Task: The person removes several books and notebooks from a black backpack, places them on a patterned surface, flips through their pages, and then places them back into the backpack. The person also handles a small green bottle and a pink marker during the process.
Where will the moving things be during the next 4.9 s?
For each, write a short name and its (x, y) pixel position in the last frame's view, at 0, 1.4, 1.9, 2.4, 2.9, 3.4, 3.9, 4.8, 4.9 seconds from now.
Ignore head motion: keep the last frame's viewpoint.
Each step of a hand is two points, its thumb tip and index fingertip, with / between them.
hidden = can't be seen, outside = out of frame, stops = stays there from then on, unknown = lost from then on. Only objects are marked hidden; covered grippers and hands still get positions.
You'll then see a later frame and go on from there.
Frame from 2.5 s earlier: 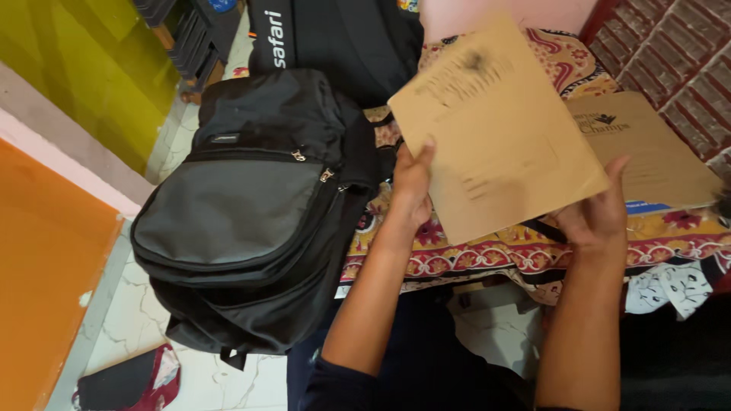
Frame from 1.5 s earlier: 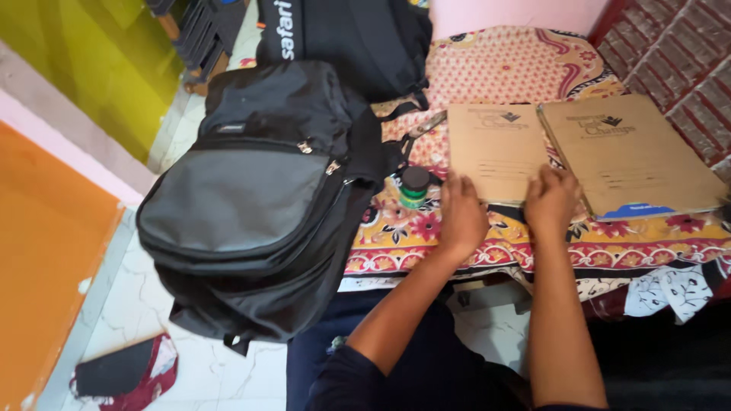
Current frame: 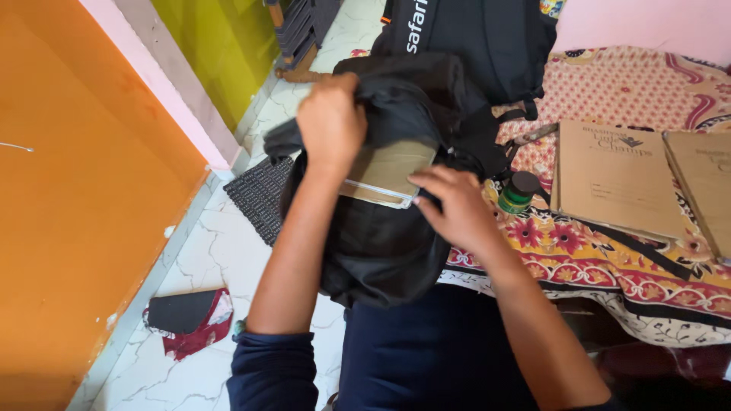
black backpack with grey front panel: (383, 188) (381, 185) (364, 168) stops
large workbook with loose brown cover: (388, 171) (586, 137) (614, 195) (619, 219) (609, 214) (601, 214) (610, 211) (608, 238) (611, 236)
left hand: (354, 106)/(352, 93) (379, 158)/(384, 128) (536, 204)/(537, 192) (581, 236)/(567, 234) (599, 172)/(598, 152) (600, 141)/(602, 138) (585, 117)/(582, 111) (578, 181)/(602, 156) (581, 177)/(599, 159)
right hand: (415, 203)/(409, 176) (730, 189)/outside (651, 279)/(643, 257) (638, 280)/(635, 257) (675, 173)/(710, 159) (676, 155)/(672, 158) (684, 129)/(677, 128) (645, 182)/(663, 154) (647, 183)/(664, 150)

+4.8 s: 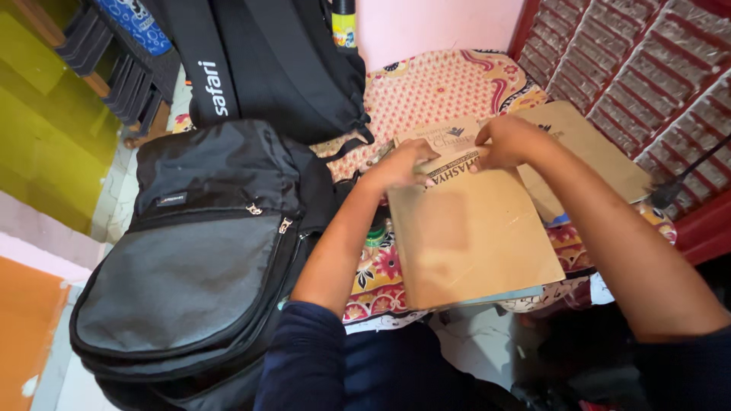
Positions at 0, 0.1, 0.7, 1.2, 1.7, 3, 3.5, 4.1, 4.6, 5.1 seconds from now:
large workbook with loose brown cover: (471, 228) (472, 227) (480, 222) (473, 213) (453, 228) (535, 168) (467, 199) (486, 189) (454, 194) (478, 190)
left hand: (429, 185)/(438, 157) (430, 182)/(438, 160) (432, 165)/(431, 159) (446, 179)/(442, 140) (450, 207)/(440, 176) (376, 222)/(417, 198) (449, 272)/(442, 258) (511, 237)/(460, 203) (450, 190)/(457, 185) (482, 162)/(485, 164)
right hand: (475, 172)/(480, 142) (475, 173)/(479, 140) (470, 160)/(482, 152) (513, 186)/(496, 161) (444, 184)/(449, 154) (623, 145)/(625, 145) (538, 216)/(543, 209) (540, 222)/(554, 209) (463, 288)/(474, 231) (561, 201)/(511, 180)

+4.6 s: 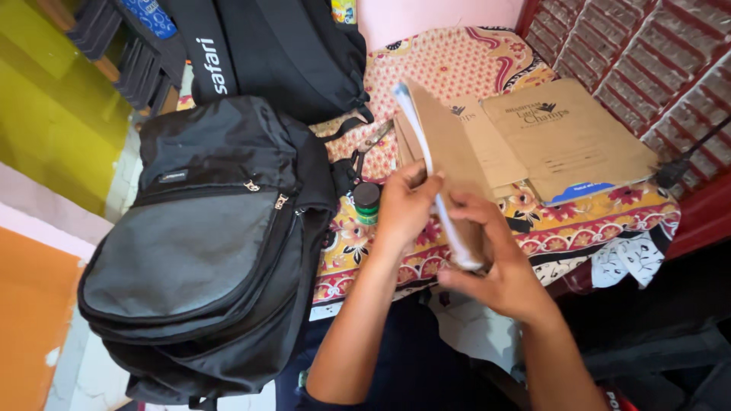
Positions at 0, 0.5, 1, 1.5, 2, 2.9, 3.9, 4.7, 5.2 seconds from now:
large workbook with loose brown cover: (445, 177) (477, 175) (513, 189) (515, 192) (507, 186) (515, 179) (578, 108) (568, 114) (560, 128)
left hand: (442, 174)/(450, 169) (473, 145)/(477, 148) (423, 197)/(430, 193) (434, 203)/(446, 200) (425, 206)/(443, 199) (499, 257)/(528, 215) (519, 202)/(532, 164) (523, 209)/(537, 168) (530, 205)/(533, 167)
right hand: (452, 265)/(463, 212) (550, 182)/(504, 164) (602, 199)/(561, 185) (597, 202)/(558, 187) (595, 202)/(559, 187) (586, 221)/(563, 189) (556, 190)/(570, 166) (592, 187)/(589, 174) (559, 203)/(581, 179)

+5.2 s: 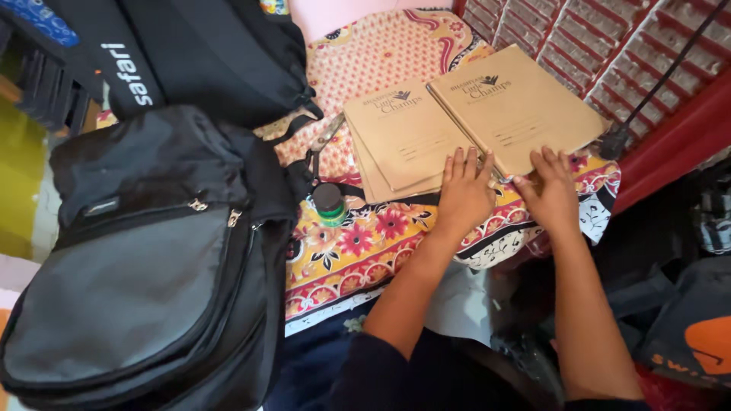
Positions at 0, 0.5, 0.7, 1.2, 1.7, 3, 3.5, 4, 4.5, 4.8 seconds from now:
black backpack with grey front panel: (154, 260) (154, 260) (154, 260) (190, 281) (189, 278) (167, 282) stops
large workbook with loose brown cover: (514, 111) (526, 123) stops
pastel School Chronicle booklet: hidden hidden hidden (151, 268) (169, 236) (419, 251) (468, 235) (384, 224) (388, 214) (389, 214)
left hand: (488, 186)/(488, 148) (371, 272)/(355, 237) (266, 339)/(220, 302) (60, 263)/(60, 250) (46, 221)/(40, 210) (378, 305)/(386, 250) (480, 298)/(431, 220) (386, 243)/(388, 208) (360, 242)/(378, 210) (353, 240)/(380, 209)
right hand: (514, 181)/(533, 155) (391, 251)/(388, 236) (326, 305)/(317, 293) (246, 337)/(235, 331) (179, 297)/(164, 248) (434, 210)/(452, 175) (486, 225)/(481, 203) (423, 198)/(408, 184) (442, 202)/(425, 184) (439, 202)/(421, 183)

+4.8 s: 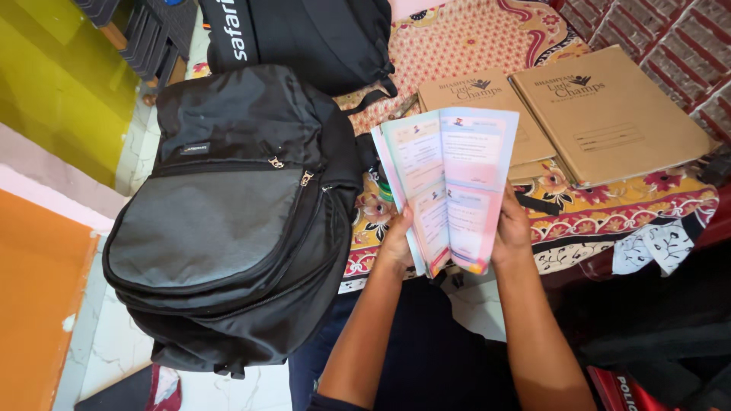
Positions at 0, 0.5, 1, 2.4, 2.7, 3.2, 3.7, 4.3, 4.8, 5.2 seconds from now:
black backpack with grey front panel: (232, 217) (232, 217) (232, 217) (248, 218) (254, 222) (250, 222) (262, 218) (242, 225) stops
pastel School Chronicle booklet: (445, 188) (442, 186) (424, 188) (467, 116) stops
brown-covered textbook with yellow-edged pages: (144, 271) (144, 271) (144, 271) (144, 271) (144, 271) (216, 222) (255, 228) (446, 159) (605, 201) (537, 121)
left hand: (405, 210)/(434, 187) (404, 210)/(434, 188) (406, 206)/(434, 188) (244, 304)/(220, 247) (152, 227)/(142, 214) (135, 153)/(121, 135) (132, 170)/(124, 156) (248, 215)/(239, 135) (552, 326)/(512, 205) (548, 183)/(510, 145)
right hand: (498, 186)/(482, 165) (497, 186)/(484, 167) (469, 235)/(453, 179) (321, 247)/(311, 248) (267, 256)/(240, 240) (264, 242)/(241, 220) (380, 191)/(384, 174) (587, 140)/(567, 109) (569, 126)/(547, 106) (569, 141)/(519, 122)

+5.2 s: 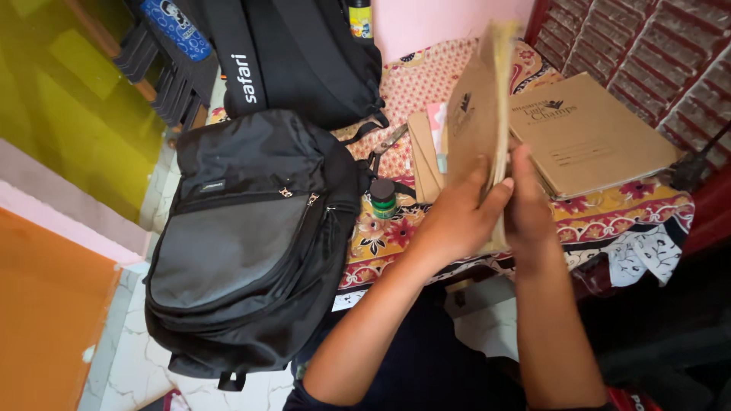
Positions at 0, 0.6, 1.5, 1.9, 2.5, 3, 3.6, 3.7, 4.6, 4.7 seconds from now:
brown-covered textbook with yellow-edged pages: (482, 131) (478, 168) (453, 198) (434, 193) (427, 192) (422, 190) stops
left hand: (509, 184)/(480, 156) (509, 201)/(481, 161) (439, 182)/(402, 159) (384, 195)/(371, 168) (369, 211)/(367, 174) (381, 209)/(366, 173) stops
right hand: (528, 149)/(489, 136) (510, 177)/(510, 137) (466, 195)/(454, 177) (488, 204)/(472, 185) (485, 205)/(467, 185) (477, 209)/(464, 188) stops

